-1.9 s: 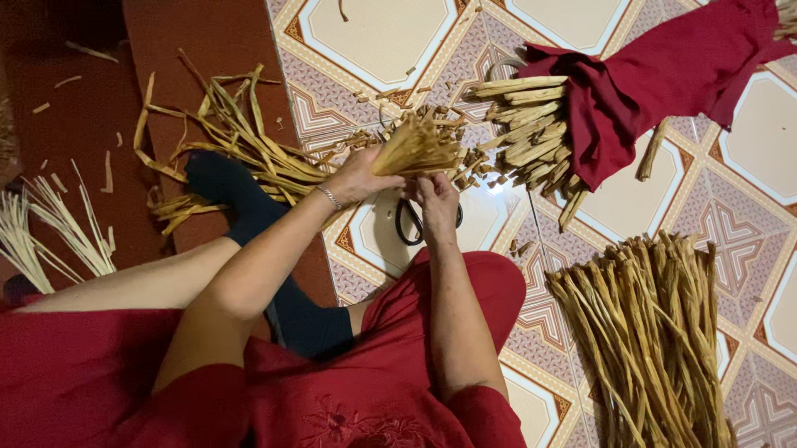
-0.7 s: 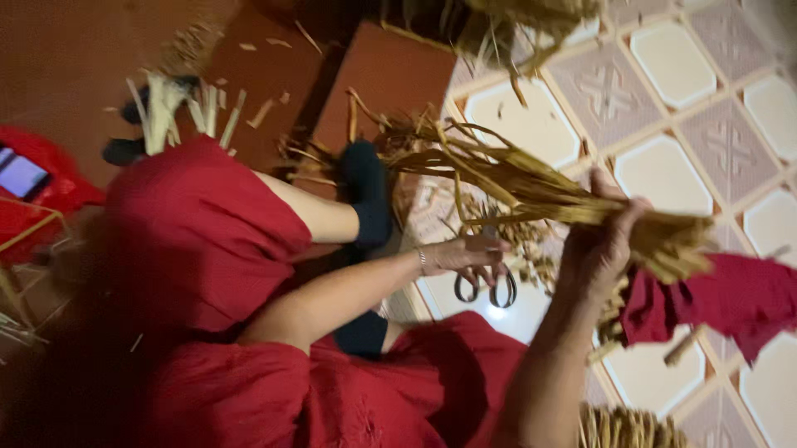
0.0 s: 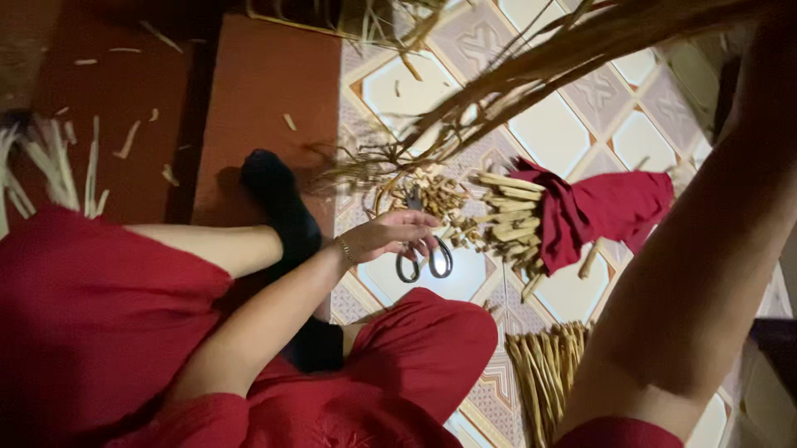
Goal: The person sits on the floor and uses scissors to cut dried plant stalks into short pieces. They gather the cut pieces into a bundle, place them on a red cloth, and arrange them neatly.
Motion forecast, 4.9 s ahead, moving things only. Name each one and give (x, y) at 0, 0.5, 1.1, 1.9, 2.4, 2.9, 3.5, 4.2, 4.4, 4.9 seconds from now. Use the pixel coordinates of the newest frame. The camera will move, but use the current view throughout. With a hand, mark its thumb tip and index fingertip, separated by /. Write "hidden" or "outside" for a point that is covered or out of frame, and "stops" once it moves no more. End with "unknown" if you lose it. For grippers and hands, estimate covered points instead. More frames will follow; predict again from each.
handful of golden dried stalks: (573, 56) (550, 151) (529, 238) (433, 173) (380, 131) (299, 67) (368, 141) (392, 150) (391, 161) (387, 158)
black scissors: (421, 243) (421, 243) (421, 243) (421, 243) (421, 243) (420, 241) (418, 239) (407, 237) (406, 235) (417, 245)
left hand: (423, 232)/(439, 226) (493, 198)/(547, 165) (402, 62)/(406, 78) outside unknown

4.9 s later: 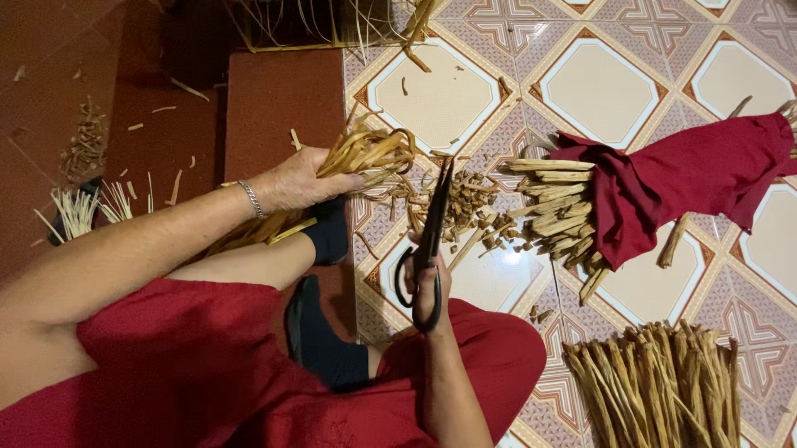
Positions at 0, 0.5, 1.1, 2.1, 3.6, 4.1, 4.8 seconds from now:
handful of golden dried stalks: (346, 159) (343, 170) (357, 189) (356, 206) (318, 159) (315, 157) (327, 163)
black scissors: (428, 246) (410, 252) (422, 255) (426, 248) (444, 261) (397, 264) (383, 260)
left hand: (358, 183)/(366, 176) (355, 195)/(361, 189) (361, 209)/(366, 196) (337, 214)/(381, 190) (338, 173)/(344, 181) (341, 174)/(340, 174) (349, 184)/(348, 183)
right hand: (431, 268)/(410, 236) (420, 271)/(394, 238) (419, 279)/(418, 235) (441, 266)/(419, 237) (451, 278)/(427, 243) (387, 285)/(391, 249) (367, 278)/(386, 247)

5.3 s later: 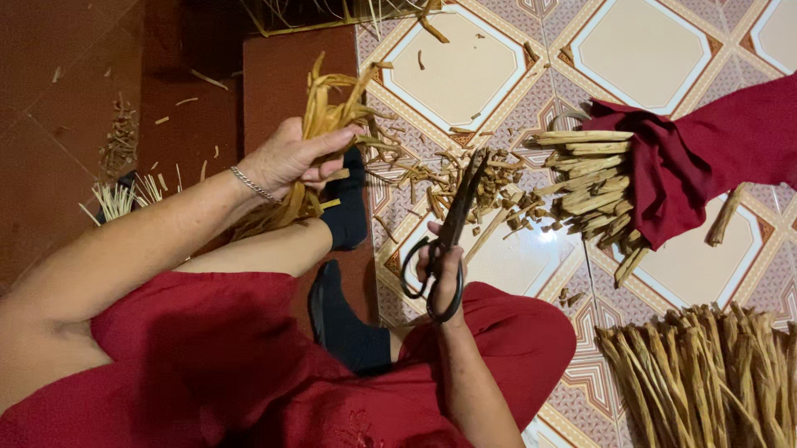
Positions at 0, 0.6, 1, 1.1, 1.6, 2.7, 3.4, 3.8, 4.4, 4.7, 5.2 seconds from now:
handful of golden dried stalks: (318, 127) (318, 126) (316, 136) (312, 135) (306, 119) (344, 137) (316, 137) (330, 156) (342, 148) (354, 155) (370, 174)
black scissors: (446, 239) (399, 247) (427, 240) (433, 241) (411, 243) (403, 227) (426, 240) (440, 231) (443, 241) (428, 233) (436, 230)
left hand: (348, 134)/(360, 135) (343, 140)/(364, 141) (335, 156)/(355, 161) (332, 154)/(353, 159) (329, 120)/(353, 117) (374, 151)/(400, 154) (339, 158)/(365, 152) (343, 190)/(367, 187) (363, 178)/(374, 170) (370, 181)/(368, 182) (384, 202)/(379, 207)
right hand: (458, 250)/(429, 228) (435, 245)/(376, 235) (455, 240)/(404, 232) (454, 241)/(409, 236) (405, 246)/(397, 253) (387, 226)/(413, 225) (457, 243)/(413, 226) (460, 238)/(423, 224) (438, 261)/(438, 217) (420, 259)/(427, 218) (427, 258)/(435, 215)

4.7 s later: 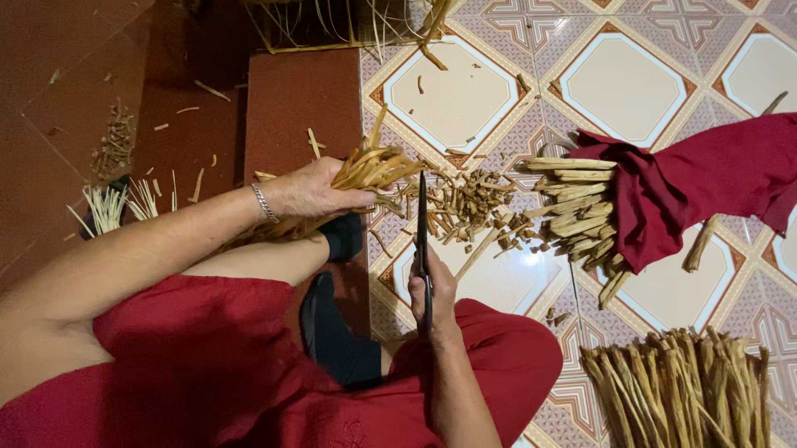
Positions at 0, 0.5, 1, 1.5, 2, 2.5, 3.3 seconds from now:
handful of golden dried stalks: (355, 174) (369, 193) (370, 178) (377, 187) (382, 181) (380, 183) (368, 141)
black scissors: (422, 251) (430, 248) (427, 248) (429, 255) (426, 252) (469, 255) (440, 237)
left hand: (369, 200)/(366, 200) (381, 220)/(376, 224) (382, 201)/(365, 207) (384, 210)/(366, 216) (388, 209)/(370, 213) (389, 206)/(375, 214) (397, 155)/(397, 150)
right hand: (414, 276)/(421, 238) (421, 276)/(429, 235) (423, 268)/(411, 241) (432, 267)/(409, 249) (454, 273)/(410, 241) (483, 257)/(448, 242) (389, 252)/(415, 222)

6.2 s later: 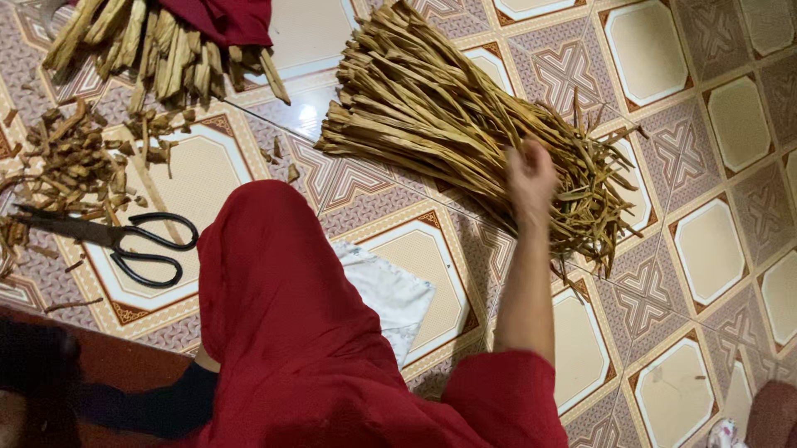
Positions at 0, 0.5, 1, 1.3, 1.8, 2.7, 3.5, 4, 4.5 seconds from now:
handful of golden dried stalks: (467, 162) (459, 168) (449, 155) (450, 170) hidden hidden hidden hidden hidden
red cloth: (218, 17) (218, 17) (218, 17) (218, 17) (218, 17) outside outside outside outside
large bundle of pale thick stalks: (156, 50) (156, 50) (156, 50) (156, 50) (156, 50) (132, 0) (82, 58) stops
right hand: (511, 146)/(526, 141) (401, 130)/(428, 95) (403, 148)/(412, 111) (370, 168)/(386, 108) (299, 77)/(301, 48) outside outside outside unknown

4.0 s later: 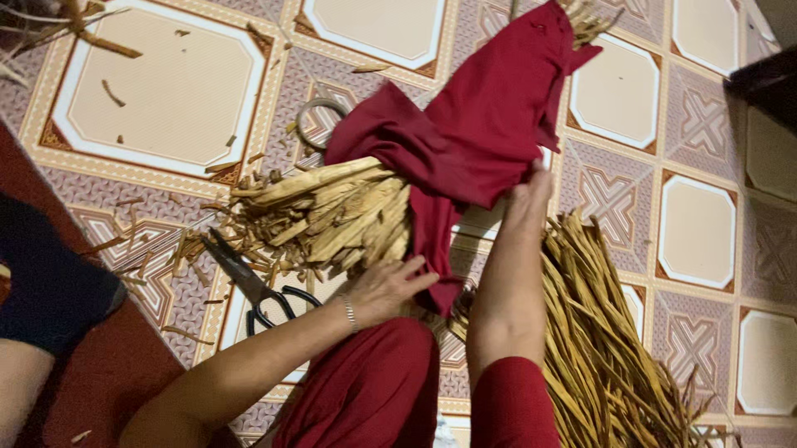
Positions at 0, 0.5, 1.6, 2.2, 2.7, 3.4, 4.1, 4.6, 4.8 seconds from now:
red cloth: (479, 124) (457, 72) (517, 200) stops
large bundle of pale thick stalks: (342, 214) (342, 214) (396, 191) (402, 185) (395, 201) (395, 197) (415, 203) (432, 185) (431, 180)
left hand: (401, 286)/(434, 274) (384, 289)/(393, 287) (336, 172)/(331, 140) (360, 219)/(354, 209) (346, 259)/(337, 232) (385, 264)/(377, 254) (315, 255)/(302, 245) (385, 264)/(375, 238) (318, 259)/(311, 243)

